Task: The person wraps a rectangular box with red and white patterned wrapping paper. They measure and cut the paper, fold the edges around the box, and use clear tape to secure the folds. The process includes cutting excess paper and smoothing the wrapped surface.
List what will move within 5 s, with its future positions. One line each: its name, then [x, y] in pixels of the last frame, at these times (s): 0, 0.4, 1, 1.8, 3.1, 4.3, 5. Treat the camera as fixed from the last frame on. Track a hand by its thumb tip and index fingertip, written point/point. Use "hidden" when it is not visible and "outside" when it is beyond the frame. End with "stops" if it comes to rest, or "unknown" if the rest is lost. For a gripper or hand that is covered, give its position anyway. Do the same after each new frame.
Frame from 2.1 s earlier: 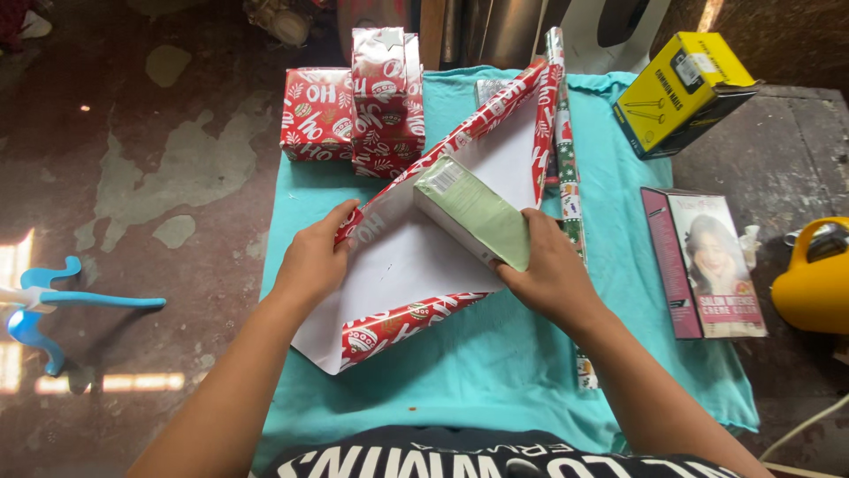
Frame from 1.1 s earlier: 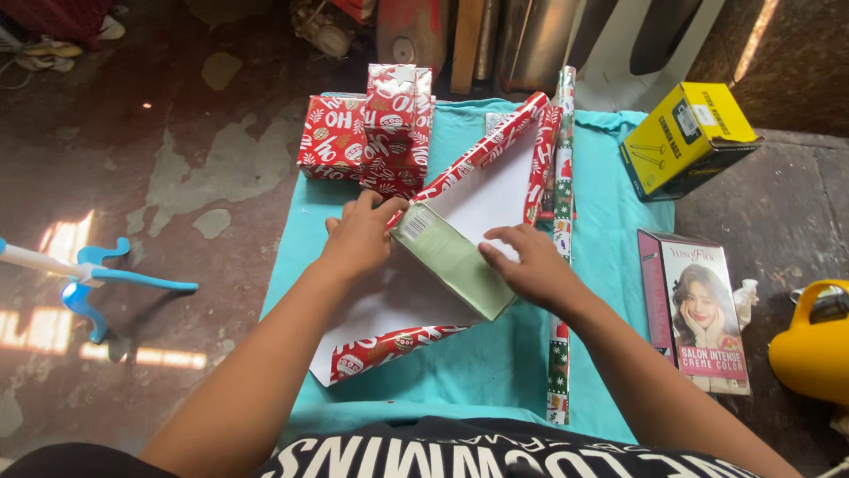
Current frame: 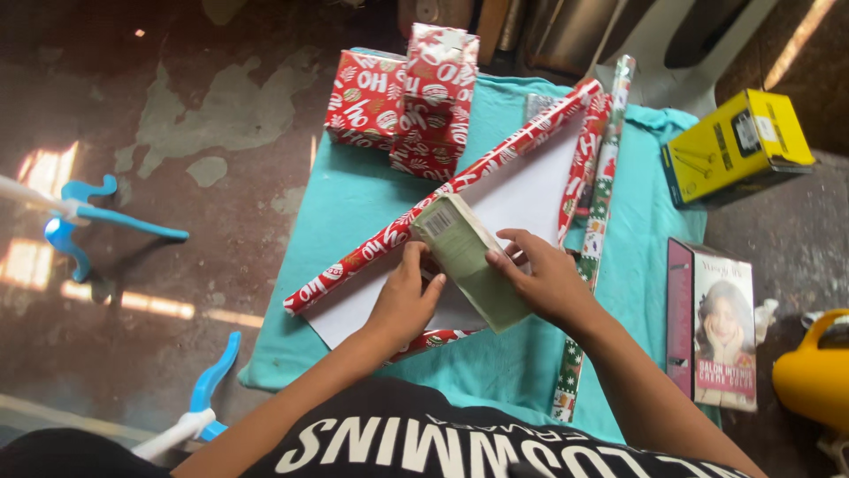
light green rectangular box: [471, 262] [473, 265] [481, 258] [485, 283] [452, 329] stops
red and white wrapping paper sheet: [451, 239] [439, 252] [437, 246] [415, 269] [427, 248] [400, 260] [400, 262]
white-handled scissors: hidden hidden hidden hidden hidden [405, 193] [381, 204]
left hand: [442, 277]/[427, 254] [449, 290]/[429, 243] [457, 350]/[458, 333] [352, 325]/[347, 319] [325, 235]/[339, 202] [290, 186]/[295, 177] [286, 179]/[295, 175]
right hand: [491, 259]/[501, 238] [483, 260]/[487, 241] [501, 245]/[494, 238] [505, 271]/[492, 259] [581, 271]/[588, 263] [430, 209]/[440, 191] [410, 208]/[416, 197]

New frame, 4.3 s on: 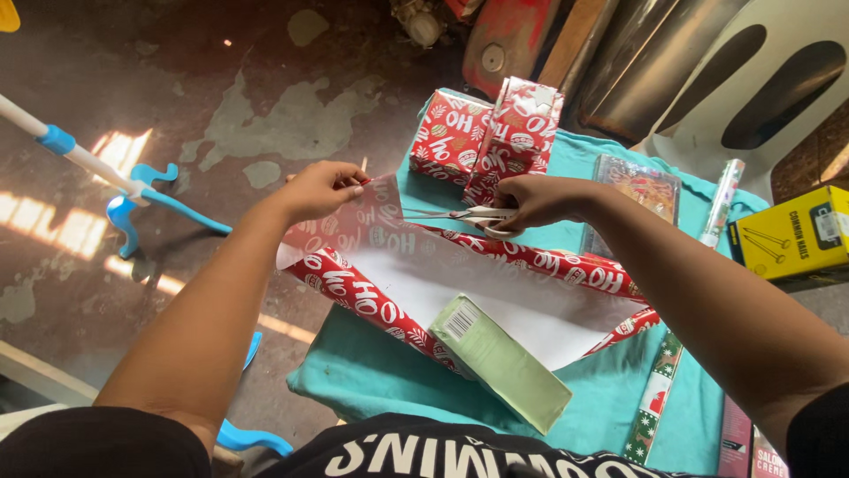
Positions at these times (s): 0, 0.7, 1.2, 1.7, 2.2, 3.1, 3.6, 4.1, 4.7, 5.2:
red and white wrapping paper sheet: [451, 279] [452, 281] [454, 282] [453, 282] [452, 281] [449, 283] [446, 285] [444, 288] [446, 290] [478, 294]
white-handled scissors: [471, 215] [444, 223] [442, 222] [431, 220] [414, 223] [376, 224] [360, 229] [342, 231] [341, 230] [584, 207]
small strip of red wrapping paper: hidden hidden hidden hidden [352, 203] [349, 201] [345, 200] [343, 200] [344, 195] [378, 134]
left hand: [361, 192]/[366, 184] [359, 184]/[366, 183] [363, 182]/[369, 182] [362, 181]/[369, 179] [363, 180]/[371, 178] [362, 180]/[371, 178] [363, 176]/[373, 175] [361, 180]/[371, 176] [361, 170]/[371, 168] [371, 134]/[373, 121]
right hand: [494, 234]/[503, 219] [471, 230]/[476, 221] [467, 230]/[470, 223] [453, 230]/[461, 223] [439, 230]/[446, 225] [399, 229]/[407, 227] [379, 228]/[369, 220] [363, 230]/[350, 222] [362, 236]/[355, 228] [578, 208]/[573, 216]

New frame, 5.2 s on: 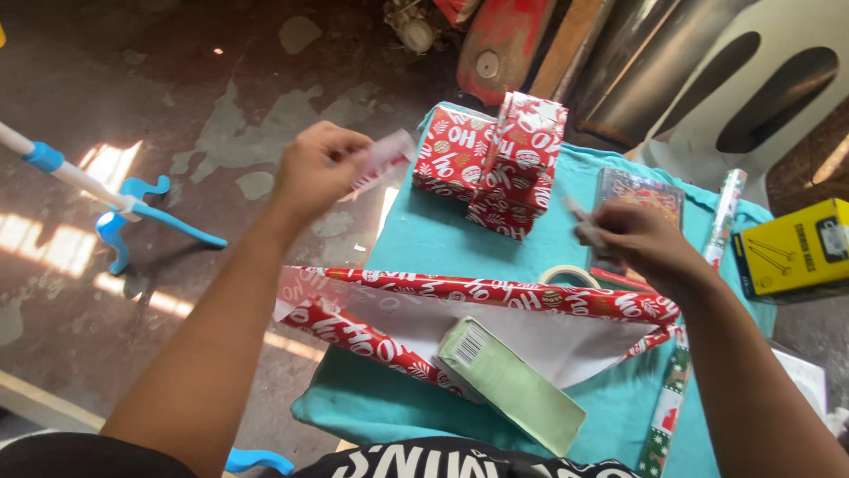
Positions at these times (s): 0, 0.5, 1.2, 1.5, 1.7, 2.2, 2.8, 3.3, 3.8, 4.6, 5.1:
light green rectangular box: [511, 385] [511, 385] [511, 385] [511, 385] [514, 374] [485, 360] [495, 291] [491, 296] [456, 288] [425, 333] [443, 321]
red and white wrapping paper sheet: [471, 316] [471, 316] [471, 316] [483, 313] [488, 304] [477, 311] [467, 312] [483, 302] [493, 299] [501, 302] [499, 271]
white-handled scissors: [586, 228] [739, 314] [695, 385] stops
small strip of red wrapping paper: [378, 162] [593, 231] [690, 290] outside [846, 357] [824, 346] stops
left hand: [369, 158]/[371, 145] [589, 191]/[596, 167] [707, 260]/[715, 256] [649, 298]/[654, 281] [555, 345]/[546, 341] [462, 328]/[446, 291] [395, 375]/[404, 366] [445, 380]/[455, 352] [367, 336]/[336, 269] [440, 306]/[421, 261] [444, 318]/[413, 275]
right hand: [582, 232]/[576, 239] [735, 334]/[741, 353] [760, 327]/[769, 308] outside outside [522, 414]/[530, 344] [499, 314]/[523, 272] [492, 318]/[518, 272] [459, 337]/[492, 275] [539, 344]/[550, 328] [584, 268]/[578, 265]

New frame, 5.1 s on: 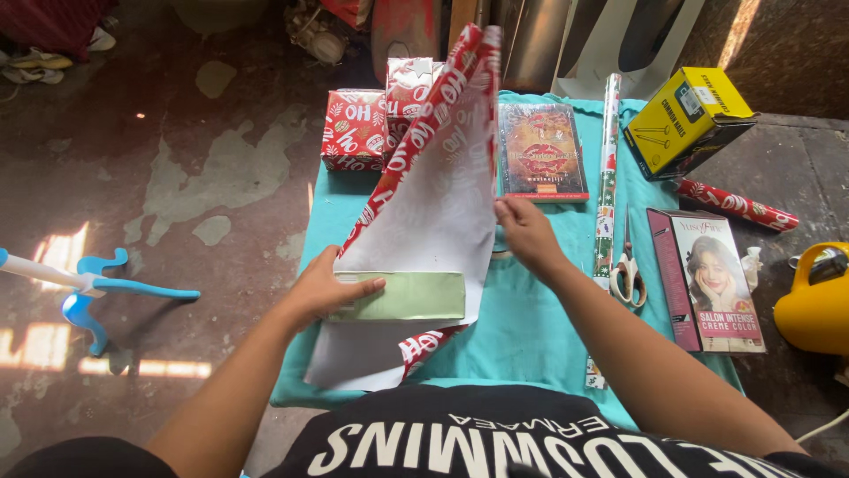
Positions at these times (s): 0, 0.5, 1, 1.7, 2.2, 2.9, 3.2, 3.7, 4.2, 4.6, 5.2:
light green rectangular box: [395, 296] [420, 316] [510, 268] [499, 264] [506, 273] [506, 307] [506, 307] [504, 306] stops
red and white wrapping paper sheet: [424, 232] [451, 245] [506, 231] [522, 225] [509, 216] [504, 233] stops
roll of cream tape: [500, 248] [565, 226] [725, 231] [724, 238] stops
left hand: [380, 287]/[350, 261] [397, 356]/[372, 256] [492, 305]/[459, 251] [475, 295]/[462, 238] [486, 311]/[465, 259] [475, 355]/[465, 282] [437, 375]/[429, 287] [428, 388]/[422, 302] [421, 391]/[419, 320] [425, 389]/[418, 310] [412, 364]/[420, 365]
right hand: [497, 205]/[493, 205] [579, 261]/[572, 254] [687, 252]/[702, 229] [522, 357]/[512, 326] [591, 331]/[581, 325] [556, 336]/[550, 279] [555, 337]/[548, 280] [560, 338]/[547, 276] [589, 358]/[578, 328] [566, 334]/[568, 280] [575, 381]/[563, 354]

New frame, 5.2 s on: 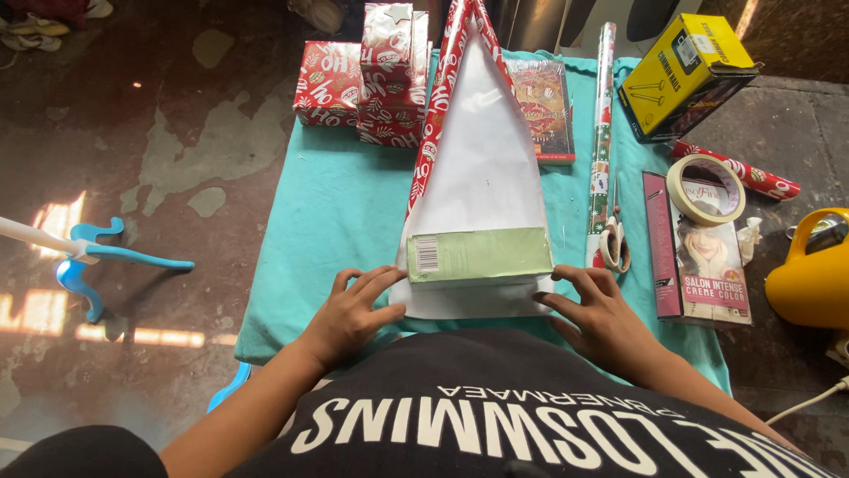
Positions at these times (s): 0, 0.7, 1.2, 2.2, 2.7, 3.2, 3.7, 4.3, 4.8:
light green rectangular box: [479, 256] [479, 228] [480, 222] [486, 259] [483, 248] [484, 245] [485, 213] stops
red and white wrapping paper sheet: [478, 179] [481, 160] [486, 154] [487, 179] [491, 166] [491, 163] [493, 147] stops
left hand: [390, 311]/[396, 310] [403, 259]/[398, 258] [403, 241]/[399, 240] [412, 221]/[412, 208] [425, 328]/[425, 302] [422, 289]/[424, 282] [425, 226]/[430, 209] [424, 180]/[428, 190] [407, 179]/[416, 185]
right hand: [553, 330]/[541, 303] [547, 255]/[551, 249] [549, 253]/[555, 248] [529, 294]/[515, 238] [542, 328]/[539, 303] [546, 291]/[546, 280] [542, 234]/[552, 222] [539, 222]/[549, 216] [535, 222]/[527, 196]

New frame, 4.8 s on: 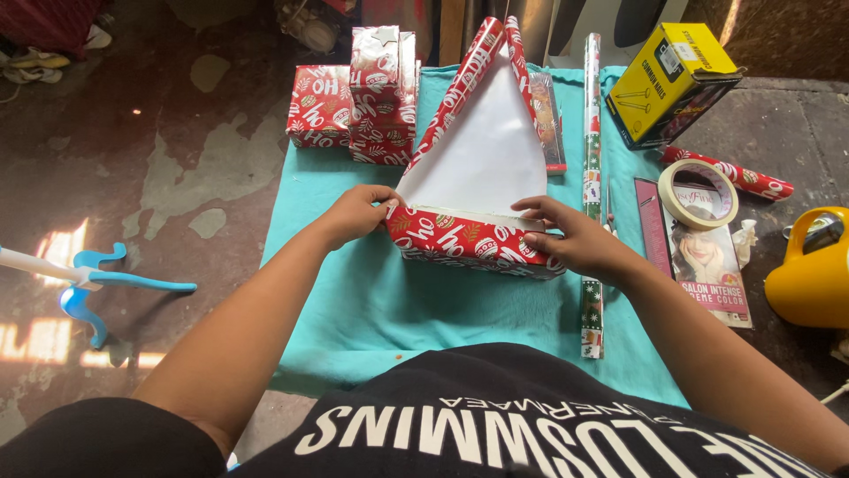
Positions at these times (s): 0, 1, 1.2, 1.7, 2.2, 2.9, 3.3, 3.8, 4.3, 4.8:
light green rectangular box: [478, 230] [470, 236] [478, 248] [475, 242] [481, 242] stops
red and white wrapping paper sheet: [480, 162] [469, 172] [471, 175] [470, 174] [476, 175] stops
left hand: [399, 201]/[408, 206] [379, 259]/[402, 251] [381, 274]/[412, 274] [394, 237]/[402, 226] [442, 259]/[419, 256] [446, 260]/[437, 237] [443, 270]/[434, 246] [443, 279]/[431, 256] [439, 277]/[433, 248] [482, 266]/[448, 250]
right hand: [525, 239]/[516, 213] [499, 275]/[483, 225] [505, 283]/[492, 232] [504, 278]/[481, 222] [518, 241]/[513, 221] [535, 237]/[535, 232] [535, 241]/[531, 240] [531, 241]/[528, 248] [530, 240]/[526, 247] [530, 234]/[529, 243]

